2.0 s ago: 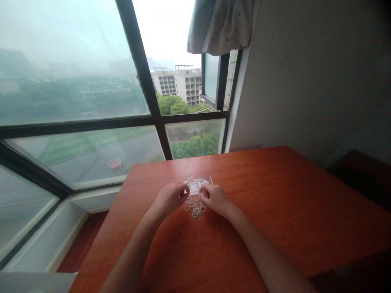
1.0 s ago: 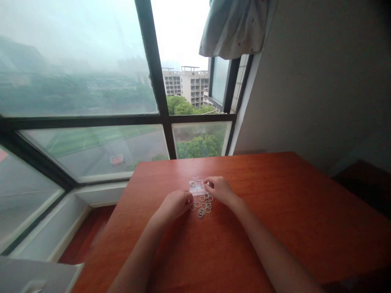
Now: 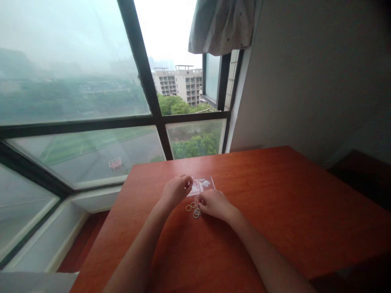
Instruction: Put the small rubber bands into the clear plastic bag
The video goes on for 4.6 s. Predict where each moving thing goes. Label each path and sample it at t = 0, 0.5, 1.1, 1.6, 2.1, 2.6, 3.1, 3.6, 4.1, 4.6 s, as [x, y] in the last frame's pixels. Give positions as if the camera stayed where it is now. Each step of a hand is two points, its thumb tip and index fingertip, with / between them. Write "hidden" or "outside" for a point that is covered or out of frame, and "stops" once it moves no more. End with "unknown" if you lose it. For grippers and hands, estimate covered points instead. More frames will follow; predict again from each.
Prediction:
pale blue rubber band: [196, 214] [196, 214] [196, 214] [196, 214] [196, 214] [198, 209] [198, 208] [199, 204] hidden hidden
pale green rubber band: [198, 212] [198, 212] [198, 212] [198, 212] [198, 212] [199, 207] [199, 206] [200, 200] [201, 197] [198, 196]
left hand: [189, 185]/[191, 186] [188, 185]/[189, 186] [183, 205]/[186, 208] [184, 206]/[187, 208] [187, 209]/[187, 214] [187, 206]/[189, 208] [187, 206]/[189, 209] [187, 206]/[189, 209] [189, 204]/[191, 206] [193, 201]/[196, 201]
right hand: [201, 204]/[201, 205] [201, 199]/[201, 200] [198, 179]/[197, 179] [203, 185]/[202, 185] [203, 207]/[198, 208] [203, 210]/[198, 214] [201, 210]/[198, 211] [202, 202]/[200, 201] stops

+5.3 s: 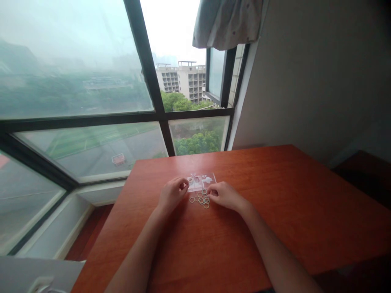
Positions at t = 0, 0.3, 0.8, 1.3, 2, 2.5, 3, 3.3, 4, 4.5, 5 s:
left hand: [186, 186]/[187, 187] [186, 187]/[187, 186] [186, 190]/[189, 189] [186, 192]/[188, 193] [197, 202]/[199, 205] [199, 204]/[200, 206] [193, 198]/[194, 202] [189, 188]/[189, 190] [183, 187]/[183, 189] [182, 189]/[183, 191] [184, 190]/[185, 191]
right hand: [210, 196]/[207, 196] [208, 199]/[206, 199] [209, 197]/[205, 196] [207, 192]/[205, 193] [206, 187]/[204, 188] [211, 197]/[209, 199] [209, 201]/[207, 202] [209, 202]/[207, 203] [205, 196]/[202, 196] [196, 187]/[194, 187] [212, 192]/[211, 192]

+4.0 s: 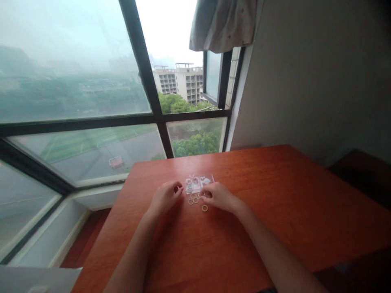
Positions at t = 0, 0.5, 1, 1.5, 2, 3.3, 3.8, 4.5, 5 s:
left hand: [182, 189]/[181, 191] [181, 191]/[181, 193] [183, 192]/[184, 193] [183, 192]/[184, 193] [183, 193]/[185, 194] [185, 192]/[184, 194] [192, 196]/[194, 194] [184, 188]/[185, 188] [185, 189]/[186, 189]
right hand: [203, 197]/[201, 198] [194, 189]/[192, 189] [210, 193]/[210, 193] [208, 195]/[209, 196] [196, 184]/[195, 184] [206, 196]/[204, 195] [200, 196]/[199, 197] [204, 200]/[203, 200] [203, 197]/[202, 197]

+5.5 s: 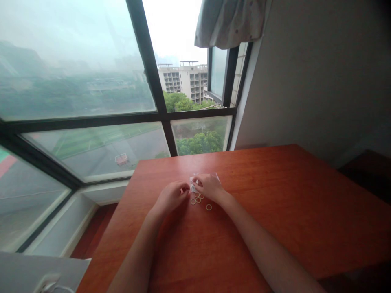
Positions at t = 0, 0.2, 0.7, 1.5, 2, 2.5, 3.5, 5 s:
pale yellow rubber band: [209, 207] [209, 207] [209, 207] [208, 207] [207, 207] [206, 192] [207, 180] hidden
white rubber band: [193, 201] [193, 201] [193, 200] [194, 189] [198, 179] hidden hidden hidden
yellow rubber band: [198, 200] [198, 200] [198, 200] [198, 200] [198, 200] [198, 200] [197, 198] [196, 185]
left hand: [187, 192]/[189, 193] [187, 194]/[189, 196] [191, 202]/[193, 204] [192, 194]/[192, 197] [198, 182]/[198, 184] [192, 188]/[194, 188] [195, 201]/[196, 203] [192, 190]/[194, 191]
right hand: [195, 184]/[195, 183] [201, 185]/[200, 184] [211, 195]/[208, 196] [209, 208]/[210, 206] [209, 206]/[209, 206] [208, 194]/[207, 195] [208, 181]/[209, 181] [207, 194]/[208, 194]

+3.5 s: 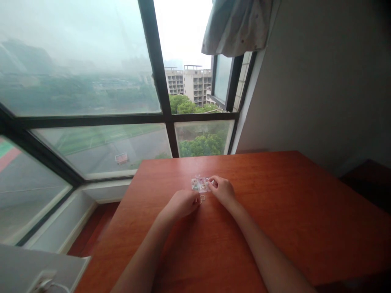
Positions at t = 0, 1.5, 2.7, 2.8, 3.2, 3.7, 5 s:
yellow rubber band: [198, 199] [196, 187] hidden hidden hidden hidden hidden
yellow rubber band: [203, 198] [205, 196] [208, 183] hidden hidden hidden hidden
left hand: [195, 202]/[196, 205] [193, 192]/[195, 193] [196, 200]/[195, 204] [195, 200]/[196, 203] [197, 192]/[198, 193] [197, 186]/[197, 188] [197, 194]/[194, 179]
right hand: [209, 183]/[209, 183] [207, 196]/[208, 197] [209, 185]/[208, 185] [210, 186]/[209, 186] [211, 189]/[211, 190] [212, 189]/[211, 189] [211, 189]/[211, 169]

